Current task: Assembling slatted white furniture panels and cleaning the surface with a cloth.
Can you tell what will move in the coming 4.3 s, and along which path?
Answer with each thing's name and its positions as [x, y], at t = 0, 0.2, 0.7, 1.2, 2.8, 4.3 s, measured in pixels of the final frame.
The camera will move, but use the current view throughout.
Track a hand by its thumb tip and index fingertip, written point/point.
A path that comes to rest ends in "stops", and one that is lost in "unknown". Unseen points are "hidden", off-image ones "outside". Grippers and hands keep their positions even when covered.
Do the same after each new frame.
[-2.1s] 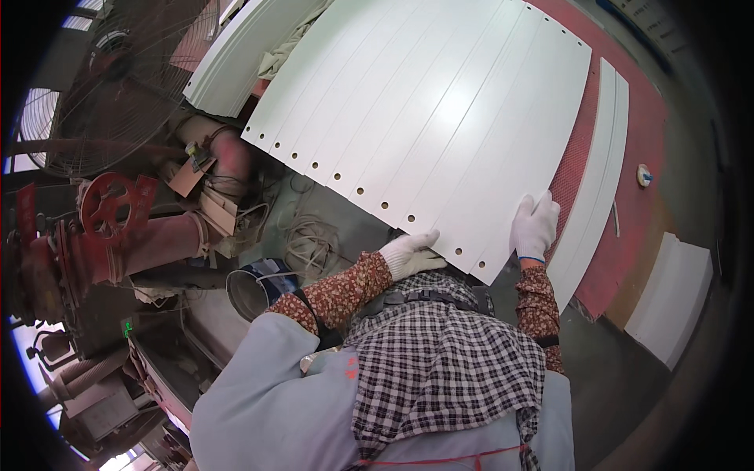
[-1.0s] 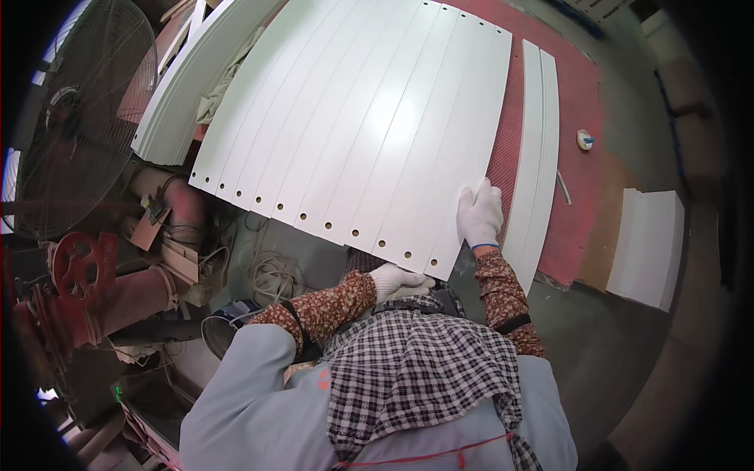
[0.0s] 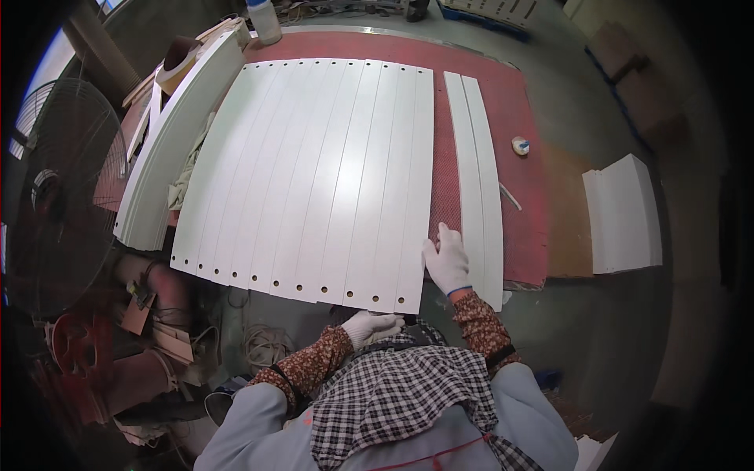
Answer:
white slat with end holes: [489, 183] [489, 183] [492, 191] [483, 186] [470, 188] [457, 185]
white slat with end holes: [469, 183] [469, 183] [469, 183] [465, 179] [452, 182] [442, 185]
left hand: [392, 318]/[397, 310] [389, 320]/[395, 315] [395, 321]/[400, 322] [398, 327]/[403, 324] [450, 305]/[447, 302] [429, 309]/[436, 306]
right hand: [432, 243]/[446, 228] [487, 275]/[502, 267] [501, 296]/[488, 295] [478, 297]/[472, 294] [475, 293]/[476, 299] [457, 229]/[466, 216]

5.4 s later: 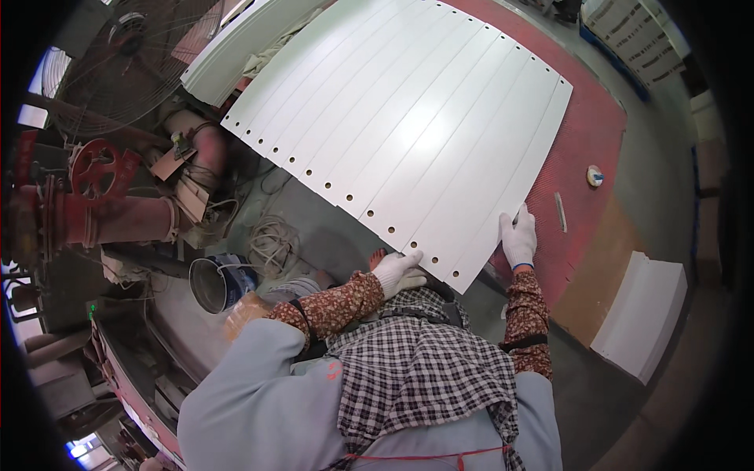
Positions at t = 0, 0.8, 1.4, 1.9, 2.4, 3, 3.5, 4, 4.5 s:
white slat with end holes: [520, 183] [524, 182] [525, 186] [525, 181] [532, 168] [516, 178] [513, 175] [517, 168] [526, 183]
left hand: [422, 254]/[426, 258] [393, 238]/[404, 241] [405, 245]/[410, 255] [406, 240]/[412, 249] [406, 247]/[411, 253] [400, 253]/[402, 262] [393, 251]/[397, 258] [387, 247]/[390, 256] [386, 247]/[388, 255]
right hand: [503, 216]/[523, 204] [506, 214]/[525, 202] [505, 217]/[519, 207] [498, 218]/[526, 203] [522, 170]/[538, 174] [529, 142]/[545, 155] [526, 144]/[543, 148] [493, 222]/[498, 229] [475, 279]/[466, 276]

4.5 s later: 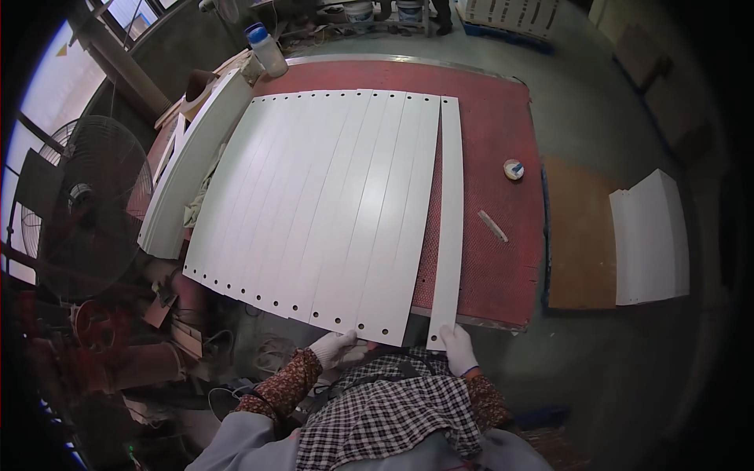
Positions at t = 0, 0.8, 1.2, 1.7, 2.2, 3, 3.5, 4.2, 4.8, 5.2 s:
white slat with end holes: [451, 218] [463, 216] [465, 215] [439, 226] [442, 226] [439, 214] [442, 220] [439, 206] stops
left hand: [353, 332]/[359, 337] [351, 329]/[359, 334] [354, 328]/[359, 338] [355, 328]/[360, 339] [362, 324]/[369, 338] [400, 346]/[405, 343] [406, 338]/[410, 335] [407, 333]/[413, 332] [408, 335]/[415, 334] [382, 341]/[389, 345]
right hand: [444, 326]/[436, 326] [474, 320]/[459, 325] [477, 321]/[463, 325] [427, 329]/[421, 342] [452, 288]/[461, 279] [440, 212]/[452, 203] [449, 206]/[458, 203] [498, 228]/[500, 218] [492, 216]/[498, 214] [483, 198]/[489, 184]

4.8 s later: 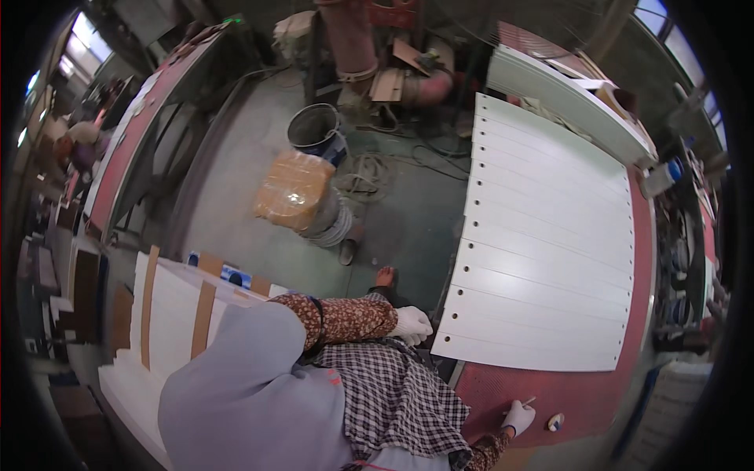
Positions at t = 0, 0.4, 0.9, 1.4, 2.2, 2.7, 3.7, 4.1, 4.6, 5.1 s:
thin metal blade: [527, 403] hidden hidden hidden [527, 300] [524, 260] [529, 244] [531, 237] stops
off-white cloth: [540, 111] [540, 111] [540, 111] [540, 111] [540, 111] [538, 107] [539, 166] [520, 140] [571, 180] [498, 114]
left hand: [431, 331]/[427, 335] [425, 304]/[421, 311] [405, 228]/[408, 235] [421, 190]/[413, 190] [460, 91]/[462, 95] [520, 120]/[533, 119] [526, 142]/[540, 148] [488, 108]/[492, 106] [465, 101]/[468, 101] [475, 105]/[478, 105]
right hand: [517, 402]/[517, 407] [541, 396]/[549, 399] [495, 235]/[509, 235] [499, 204]/[510, 206] [524, 308]/[527, 315] [518, 269]/[515, 279] [529, 209]/[551, 223] [498, 137]/[503, 132] [567, 170]/[574, 174] [503, 131]/[523, 123]

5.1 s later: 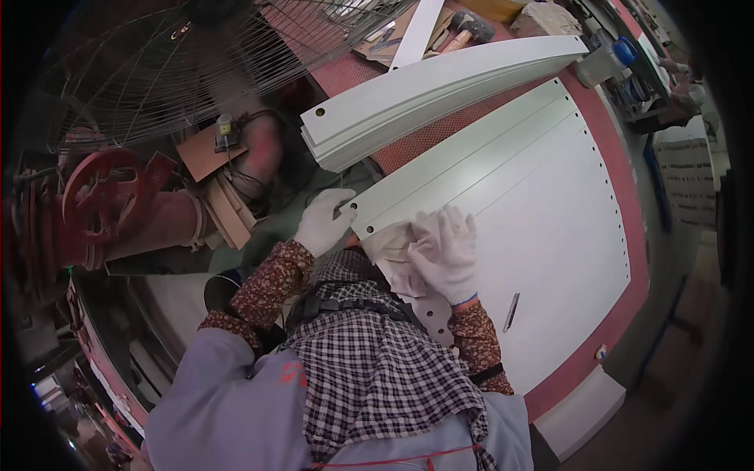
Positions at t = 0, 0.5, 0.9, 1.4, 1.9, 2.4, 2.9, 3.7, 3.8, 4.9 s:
off-white cloth: [406, 257] [431, 248] [440, 281] [430, 278] [460, 292] [495, 341] [489, 350] [466, 318] [466, 317] [455, 317]
left hand: [351, 213]/[349, 195] [389, 235]/[395, 229] [386, 252]/[393, 238] [366, 230]/[375, 215] [410, 258]/[407, 254] [468, 288]/[469, 274] [466, 298]/[475, 274] [462, 297]/[474, 276] [463, 296]/[476, 275] [465, 300]/[466, 284]
right hand: [420, 246]/[439, 215] [465, 259]/[464, 248] [447, 307]/[450, 293] [446, 308]/[466, 294] [450, 292]/[464, 279] [465, 300]/[478, 292] [470, 305]/[480, 297] [490, 311]/[483, 305] [489, 312]/[482, 305] [464, 309]/[472, 301]

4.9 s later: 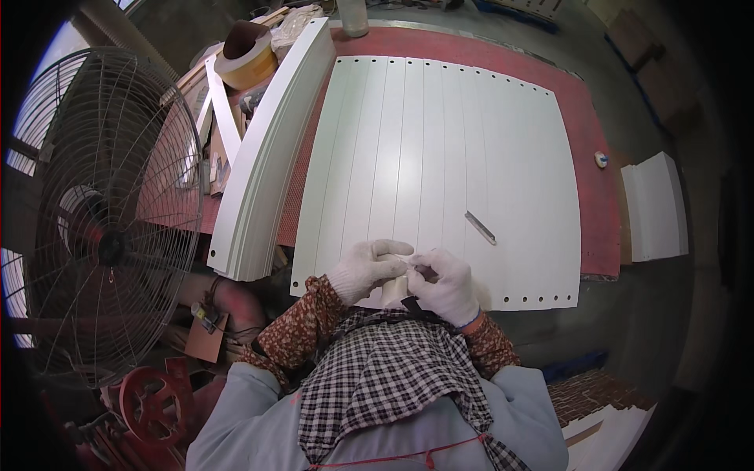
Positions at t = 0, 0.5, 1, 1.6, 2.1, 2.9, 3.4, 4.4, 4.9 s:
off-white cloth: [398, 286] [407, 288] [406, 294] [399, 284] [396, 276] [368, 280] [369, 285] [385, 281] [369, 266]
left hand: [405, 266]/[405, 254] [414, 268]/[416, 257] [413, 278]/[415, 266] [367, 264]/[374, 249] [363, 260]/[370, 240] [372, 274]/[380, 239] [370, 276]/[380, 233] [341, 271]/[352, 236] [331, 240]/[337, 214]
right hand: [413, 272]/[412, 261] [425, 265]/[423, 263] [427, 271]/[421, 272] [543, 242]/[538, 240] [572, 248]/[569, 238] [381, 274]/[374, 266] [384, 280]/[375, 265] [611, 256]/[617, 254] [420, 280]/[417, 264]

